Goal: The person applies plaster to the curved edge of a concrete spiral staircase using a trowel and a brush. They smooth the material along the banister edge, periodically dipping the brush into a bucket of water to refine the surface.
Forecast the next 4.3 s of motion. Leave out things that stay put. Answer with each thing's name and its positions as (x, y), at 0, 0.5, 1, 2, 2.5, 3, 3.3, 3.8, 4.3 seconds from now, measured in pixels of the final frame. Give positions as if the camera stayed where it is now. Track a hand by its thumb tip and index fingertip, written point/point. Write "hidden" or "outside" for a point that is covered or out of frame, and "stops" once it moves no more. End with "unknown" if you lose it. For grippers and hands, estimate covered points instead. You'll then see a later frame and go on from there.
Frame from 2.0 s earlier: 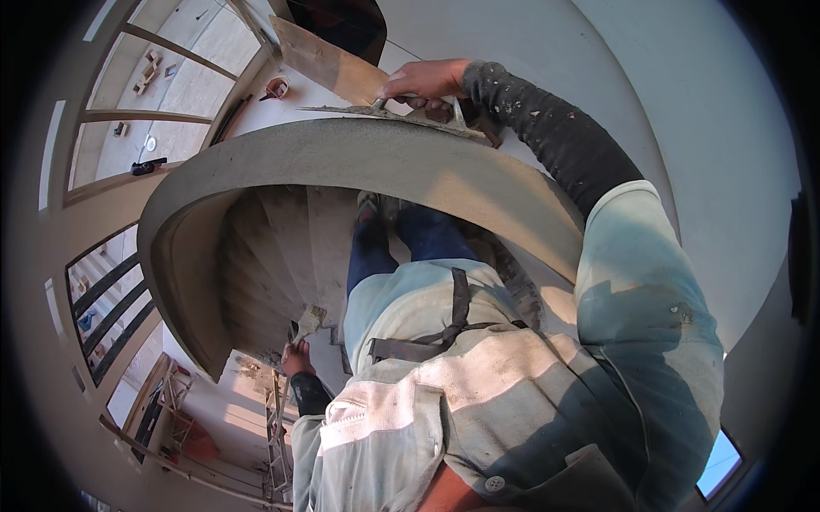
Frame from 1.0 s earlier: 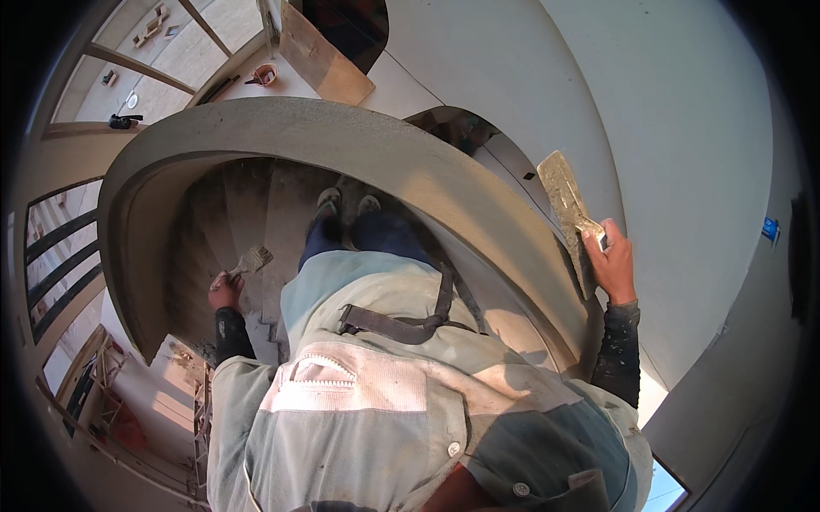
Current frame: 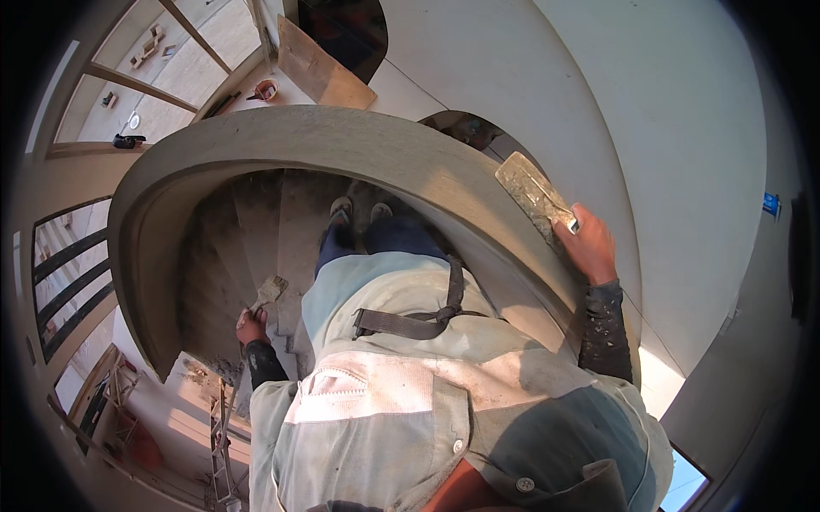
rectangular steel finishing trowel: (538, 205) (414, 106) (469, 151) (479, 149) (571, 225) (500, 141) (370, 90) (412, 103) (409, 94)
wide wooden-handled paintbrush: (266, 294) (282, 302) (291, 332) (275, 291) (283, 289) (271, 276) (291, 328) (295, 337) (277, 306)
left hand: (256, 312)/(251, 308) (263, 321)/(257, 316) (278, 348)/(270, 341) (267, 305)/(260, 299) (272, 301)/(266, 302) (250, 292)/(251, 288) (274, 342)/(275, 338) (281, 349)/(281, 346) (265, 326)/(266, 323)
right hand: (556, 219)/(573, 219) (413, 83)/(426, 102) (473, 130)/(483, 148) (479, 124)/(480, 138) (587, 213)/(591, 222) (522, 154)/(543, 156) (386, 92)/(410, 80) (435, 113)/(463, 102) (427, 103)/(456, 95)

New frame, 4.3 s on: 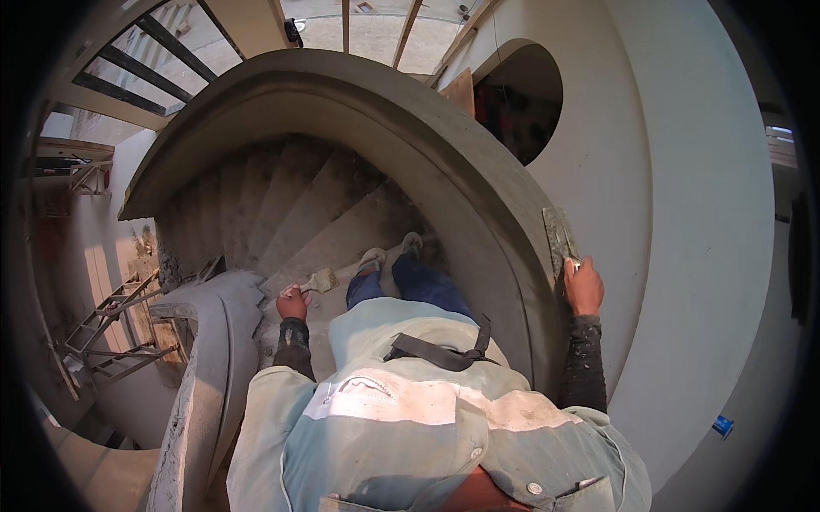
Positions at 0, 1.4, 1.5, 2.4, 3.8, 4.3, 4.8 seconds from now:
rectangular steel finishing trowel: (561, 246) (580, 348) (574, 387) (572, 420) (255, 350) (350, 388) (388, 359)
wide wooden-handled paintbrush: (316, 283) (264, 241) (265, 241) (429, 278) (427, 340) (423, 347) (431, 337)
left hand: (293, 287)/(294, 285) (253, 250)/(245, 240) (255, 248)/(246, 238) (430, 260)/(428, 254) (426, 337)/(429, 336) (426, 345)/(429, 342) (438, 334)/(439, 328)
right hand: (567, 260)/(582, 267) (580, 363)/(592, 363) (578, 399)/(589, 399) (569, 434)/(574, 431) (250, 346)/(237, 350) (349, 387)/(353, 381) (379, 366)/(376, 363)

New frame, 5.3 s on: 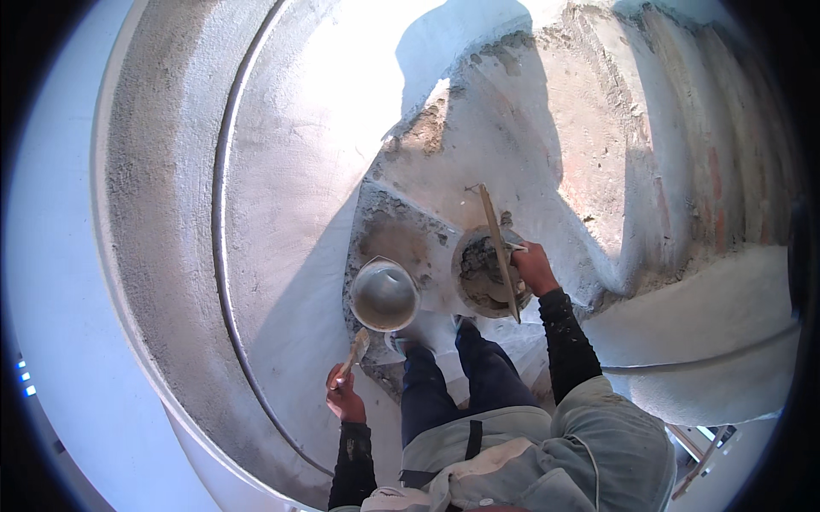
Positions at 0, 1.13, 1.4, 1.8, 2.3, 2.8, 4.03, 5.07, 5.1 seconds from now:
rectangular steel finishing trowel: (500, 252) outside hidden hidden (138, 46) (157, 256) (152, 135) (253, 16) (248, 20)
wide wooden-handled paintbrush: (354, 355) (173, 346) (64, 247) (90, 135) (112, 191) (153, 340) (125, 329) (154, 40) (165, 27)
dark bucket of mortar: (491, 271) (505, 204) (505, 204) (505, 204) (505, 204) (505, 204) hidden hidden hidden
left hand: (337, 375)/(337, 366) (172, 426)/(178, 392) (89, 367)/(90, 326) (73, 243)/(94, 212) (100, 263)/(117, 262) (164, 392)/(171, 390) (117, 362)/(126, 351) (112, 78)/(127, 78) (120, 68)/(136, 69)
right hand: (513, 259)/(511, 259) outside unknown

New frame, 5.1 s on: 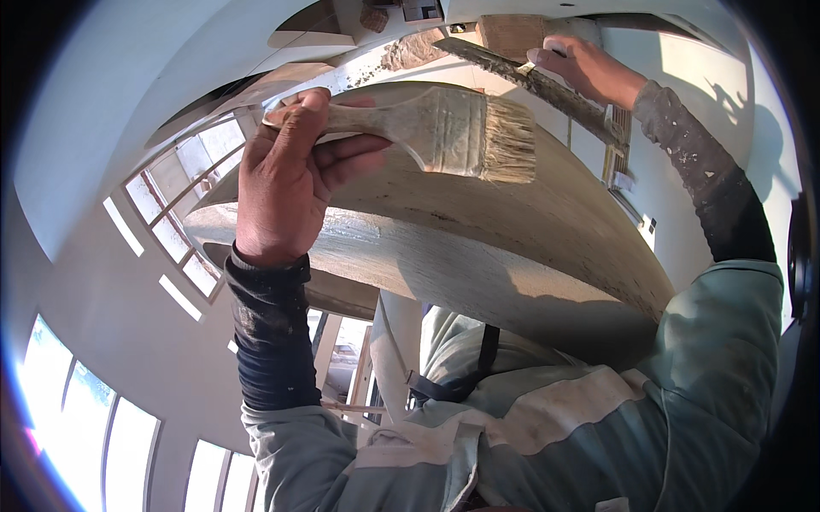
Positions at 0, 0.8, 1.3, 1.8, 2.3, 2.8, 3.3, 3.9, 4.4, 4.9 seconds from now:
rectangular steel finishing trowel: (532, 90) (689, 152) (611, 310) (428, 249) (489, 243) (342, 212) (388, 216) (769, 242) (694, 334) (642, 351)
wide wooden-handled paintbrush: (429, 128) (163, 270) (362, 332) (342, 301) (391, 309) (384, 304) (401, 314) (349, 284) stops
left hand: (307, 98)/(336, 96) (158, 323)/(160, 303) (338, 334)/(333, 334) (328, 307)/(326, 307) (380, 317)/(379, 318) (372, 312)/(372, 313) (388, 321)/(386, 322) (325, 303)/(321, 300) (320, 285)/(318, 282) (319, 293)/(316, 290)
right hand: (534, 59)/(557, 63) (721, 192)/(729, 177) (625, 367)/(648, 347) (470, 278)/(495, 260) (508, 270)/(536, 240) (362, 219)/(386, 182) (435, 231)/(462, 207) (787, 260)/(776, 260) (713, 310)/(713, 290) (652, 328)/(672, 306)

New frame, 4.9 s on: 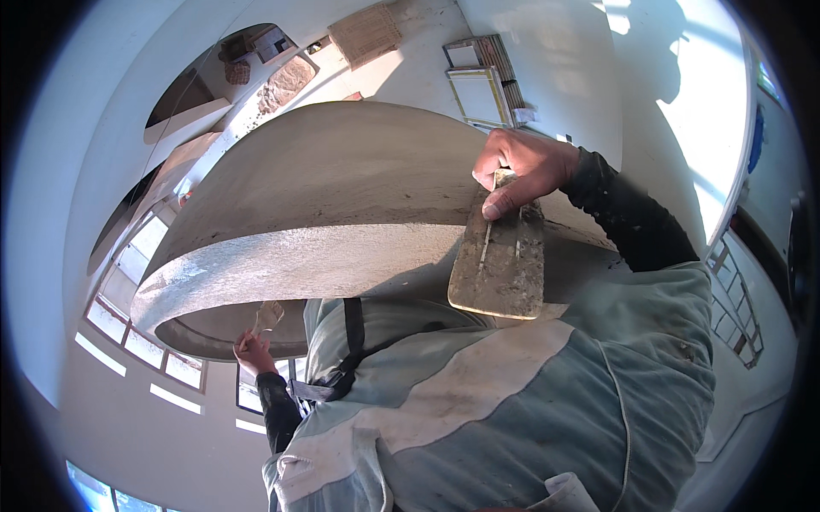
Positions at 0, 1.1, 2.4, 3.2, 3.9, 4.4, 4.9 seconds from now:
rectangular steel finishing trowel: (500, 250) (434, 168) (393, 142) outside (282, 213) (287, 173) (264, 209)
wide wooden-handled paintbrush: (266, 320) (280, 328) (294, 335) (297, 300) (327, 252) (291, 202) (264, 211)
left hand: (244, 335)/(244, 334) (260, 349)/(259, 347) (275, 358)/(273, 357) (288, 339)/(285, 334) (319, 320)/(317, 312) (278, 269)/(281, 259) (376, 266)/(368, 272)
right hand: (489, 219)/(518, 184) (407, 164)/(434, 144) (366, 144)/(392, 136) (120, 101)/(119, 37) (286, 284)/(270, 270) (278, 229)/(265, 221) (292, 237)/(282, 233)

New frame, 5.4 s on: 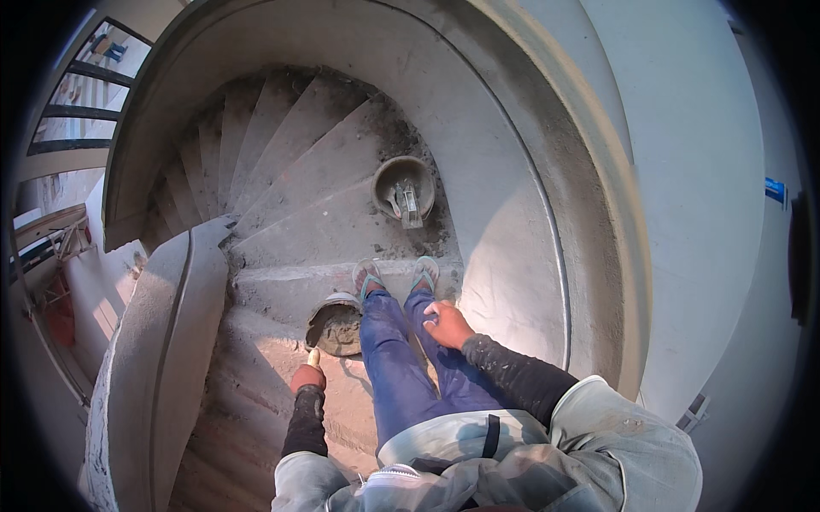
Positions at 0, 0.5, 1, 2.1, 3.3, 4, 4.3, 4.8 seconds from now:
pointed trowel with wooden handle: (320, 343) (398, 363) (730, 424) (613, 470) (602, 450) (606, 425) (609, 413) (605, 402)
left hand: (318, 366)/(309, 373) (386, 397)/(395, 387) (614, 504)/(621, 443) (684, 437)/(693, 427) (411, 419)/(378, 386) (409, 414)/(382, 385) (396, 418)/(364, 388) (393, 414)/(365, 387)
right hand: (427, 323)/(429, 314) (354, 332)/(374, 309) (672, 383)/(676, 352) (586, 452)/(583, 453) (573, 428)/(573, 427) (574, 403)/(573, 404) (575, 397)/(572, 399) (571, 386)/(569, 387)

